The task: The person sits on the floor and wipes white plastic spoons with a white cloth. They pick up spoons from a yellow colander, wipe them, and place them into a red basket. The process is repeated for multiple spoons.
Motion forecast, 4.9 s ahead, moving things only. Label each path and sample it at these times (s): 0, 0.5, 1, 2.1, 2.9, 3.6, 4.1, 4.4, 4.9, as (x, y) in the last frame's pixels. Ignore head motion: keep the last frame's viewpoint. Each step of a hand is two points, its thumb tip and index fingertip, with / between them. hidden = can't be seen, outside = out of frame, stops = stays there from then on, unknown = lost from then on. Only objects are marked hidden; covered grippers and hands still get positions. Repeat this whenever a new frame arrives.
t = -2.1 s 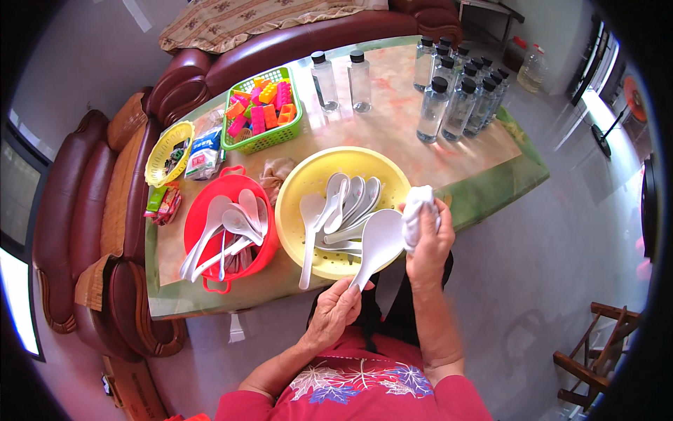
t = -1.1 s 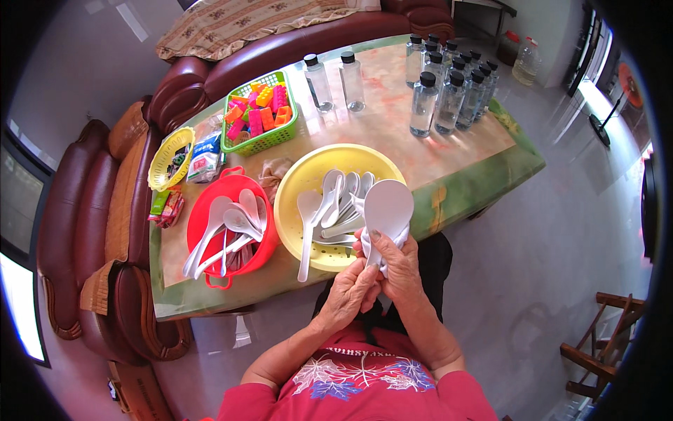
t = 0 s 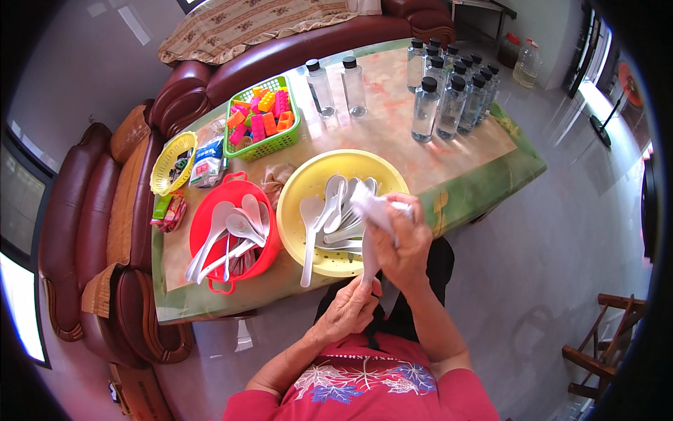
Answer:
white cloth: (373, 208) (348, 249) (395, 205) (346, 290) (355, 277) (368, 294) (367, 296) (364, 296) (361, 295)
large white plastic ladle: (372, 250) (364, 219) (371, 244) (302, 218) (311, 231) (215, 229) (211, 223) (215, 227) (215, 227)
left hand: (365, 280)/(380, 293) (351, 267)/(359, 283) (364, 270)/(356, 247) (291, 230)/(325, 211) (321, 240)/(340, 256) (230, 241)/(224, 223) (212, 238)/(199, 219) (234, 244)/(211, 224) (320, 255)/(304, 238)
right hand: (371, 226)/(376, 206) (362, 265)/(352, 244) (398, 214)/(402, 202) (354, 303)/(353, 288) (349, 292)/(351, 278) (360, 309)/(360, 305) (359, 313)/(357, 308) (355, 313)/(356, 309) (353, 312)/(353, 307)

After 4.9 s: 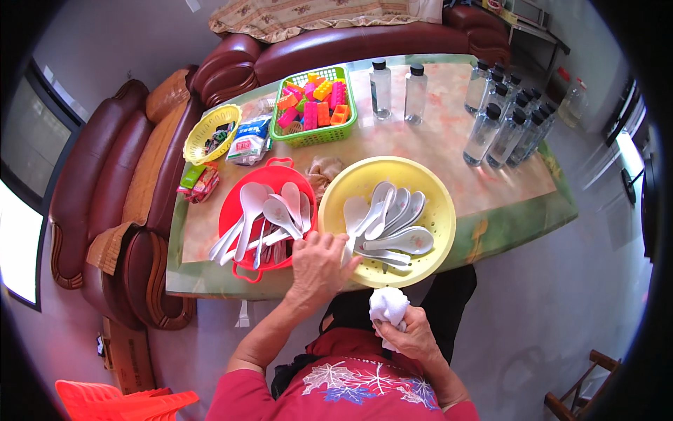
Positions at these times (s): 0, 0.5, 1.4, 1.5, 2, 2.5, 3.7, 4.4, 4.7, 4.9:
white cloth: (388, 307) (397, 309) (429, 241) (418, 225) (385, 247) (398, 220) (407, 246) (402, 228) (394, 221) (384, 225)
translucent off-white plastic ladle: (353, 223) (341, 202) (364, 219) (360, 218) (392, 228) (394, 247) (427, 241) (420, 231) (403, 244) (392, 230)
left hand: (354, 260)/(343, 239) (333, 244)/(327, 211) (348, 260)/(343, 247) (355, 264)/(352, 258) (376, 282)/(384, 276) (385, 290)/(392, 283) (397, 290)/(404, 285) (397, 285)/(405, 276) (387, 283)/(399, 272) (382, 280)/(391, 271)
right hand: (376, 323)/(377, 318) (385, 323)/(386, 316) (420, 258)/(429, 244) (417, 241)/(423, 226) (378, 265)/(383, 250) (404, 229)/(412, 218) (409, 268)/(416, 255) (406, 255)/(413, 231) (407, 233)/(405, 216) (397, 232)/(395, 215)

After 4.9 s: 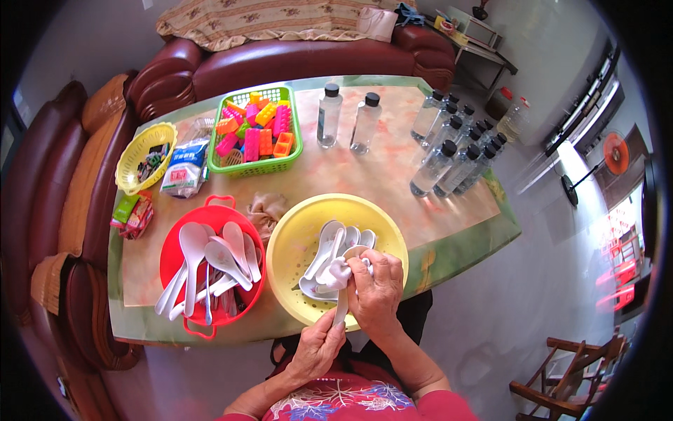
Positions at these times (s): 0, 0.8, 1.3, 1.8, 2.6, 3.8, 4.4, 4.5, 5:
white cloth: (341, 272) (344, 279) (406, 268) (366, 292) (370, 274) (360, 318) (368, 324) (366, 323) (350, 349)
translucent off-white plastic ladle: (349, 276) (352, 295) (351, 299) (350, 304) (358, 305) (341, 281) (341, 296) (337, 298) (322, 288)
left hand: (342, 324)/(350, 313) (346, 330)/(344, 303) (350, 327)/(354, 313) (353, 336)/(357, 317) (354, 337)/(360, 316) (332, 306)/(346, 286) (337, 293)/(332, 278) (339, 290)/(336, 283) (323, 277)/(325, 289)
right hand: (353, 276)/(352, 262) (359, 284)/(364, 268) (416, 273)/(423, 265) (376, 293)/(372, 283) (376, 279)/(373, 268) (342, 315)/(354, 294) (352, 319)/(349, 303) (348, 320)/(344, 305) (350, 352)/(343, 344)

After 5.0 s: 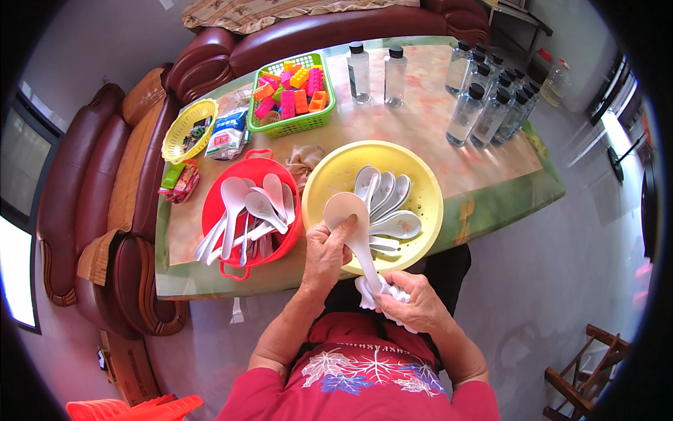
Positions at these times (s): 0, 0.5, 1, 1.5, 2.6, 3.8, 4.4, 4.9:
white cloth: (379, 295) (385, 311) (426, 295) (392, 231) (421, 291) (364, 284) (374, 319) (371, 318)
translucent off-white plastic ladle: (352, 228) (363, 220) (362, 228) (385, 261) (393, 271) (361, 242) (250, 197) (236, 194)
left hand: (352, 216)/(355, 229) (369, 222)/(371, 224) (376, 240)/(370, 222) (396, 275)/(390, 234) (383, 277)/(388, 244) (342, 239)/(366, 246) (250, 196)/(251, 191) (240, 198)/(224, 189)
right hand: (378, 298)/(373, 290) (388, 314)/(381, 305) (428, 305)/(427, 289) (394, 248)/(390, 231) (422, 260)/(409, 250) (373, 302)/(366, 291) (385, 318)/(380, 312) (382, 317)/(376, 310)

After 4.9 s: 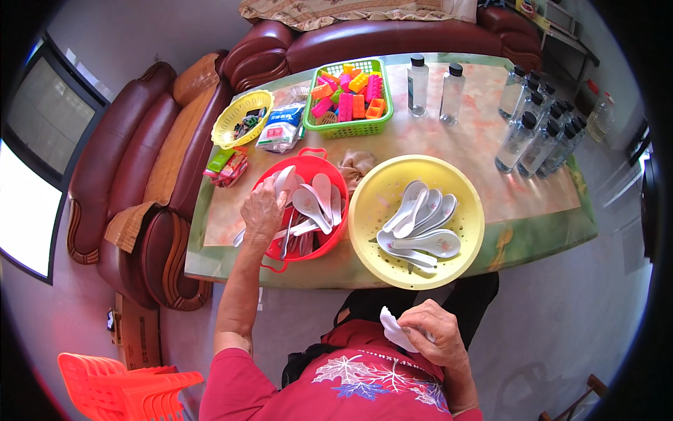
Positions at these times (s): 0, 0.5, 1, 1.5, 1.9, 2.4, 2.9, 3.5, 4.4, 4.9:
white cloth: (396, 329) (393, 327) (389, 328) (387, 327) (398, 326) (401, 326) (457, 267) (417, 256) (419, 254) (437, 230)
translucent off-white plastic ladle: (284, 187) (301, 194) (304, 195) (299, 190) stops
small pale pink plastic spoon: (407, 221) (407, 221) (407, 221) (407, 221) (417, 209) (415, 217) (422, 228) (426, 244) (420, 228) (428, 244)
left hand: (288, 192)/(272, 181) (298, 237)/(269, 187) (277, 223)/(279, 191) (327, 226)/(324, 204) (405, 221)/(417, 210) (402, 208)/(400, 204) (412, 256)/(422, 242) (412, 274)/(426, 257) (403, 238)/(428, 234) (416, 250)/(427, 253)
right hand: (407, 330)/(403, 323) (404, 328)/(400, 321) (400, 329)/(397, 322) (398, 329)/(396, 320) (409, 327)/(405, 319) (411, 326)/(409, 320) (466, 270)/(470, 258) (421, 268)/(421, 261) (413, 275)/(414, 264) (440, 242)/(441, 232)

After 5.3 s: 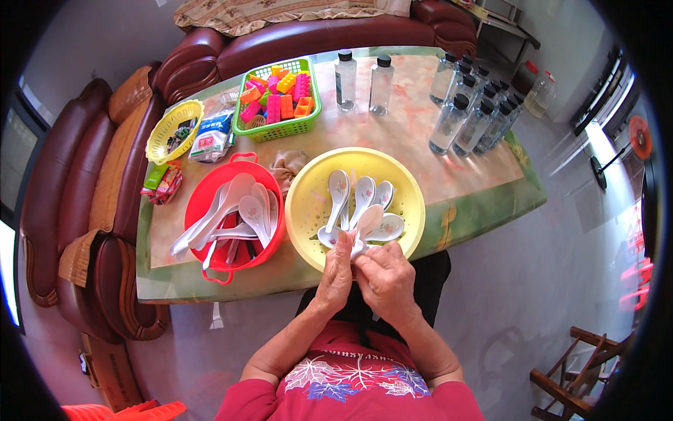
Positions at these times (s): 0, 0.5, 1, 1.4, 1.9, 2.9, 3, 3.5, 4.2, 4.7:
white cloth: (361, 250) (382, 241) (380, 245) (390, 244) (383, 249) (375, 223) (382, 214) (356, 244) (367, 255) (378, 249)
small pale pink plastic spoon: (367, 224) (367, 225) hidden hidden hidden (368, 237) (367, 234) (359, 222) (368, 239) hidden
left hand: (341, 230)/(366, 230) (360, 241)/(373, 249) (368, 253)/(367, 272) (372, 262)/(376, 258) (367, 264)/(357, 242) (359, 246)/(364, 242) (359, 245)/(365, 240) (343, 230)/(353, 225) (354, 248)/(361, 244) (361, 257)/(370, 257)
right hand: (359, 269)/(357, 260) (388, 243)/(391, 229) (383, 229)/(375, 219) (395, 219)/(387, 222) (394, 221)/(385, 224) (374, 227)/(377, 214) (380, 217)/(384, 208) (359, 260)/(356, 248) (368, 261)/(367, 251) (376, 246)/(378, 230)

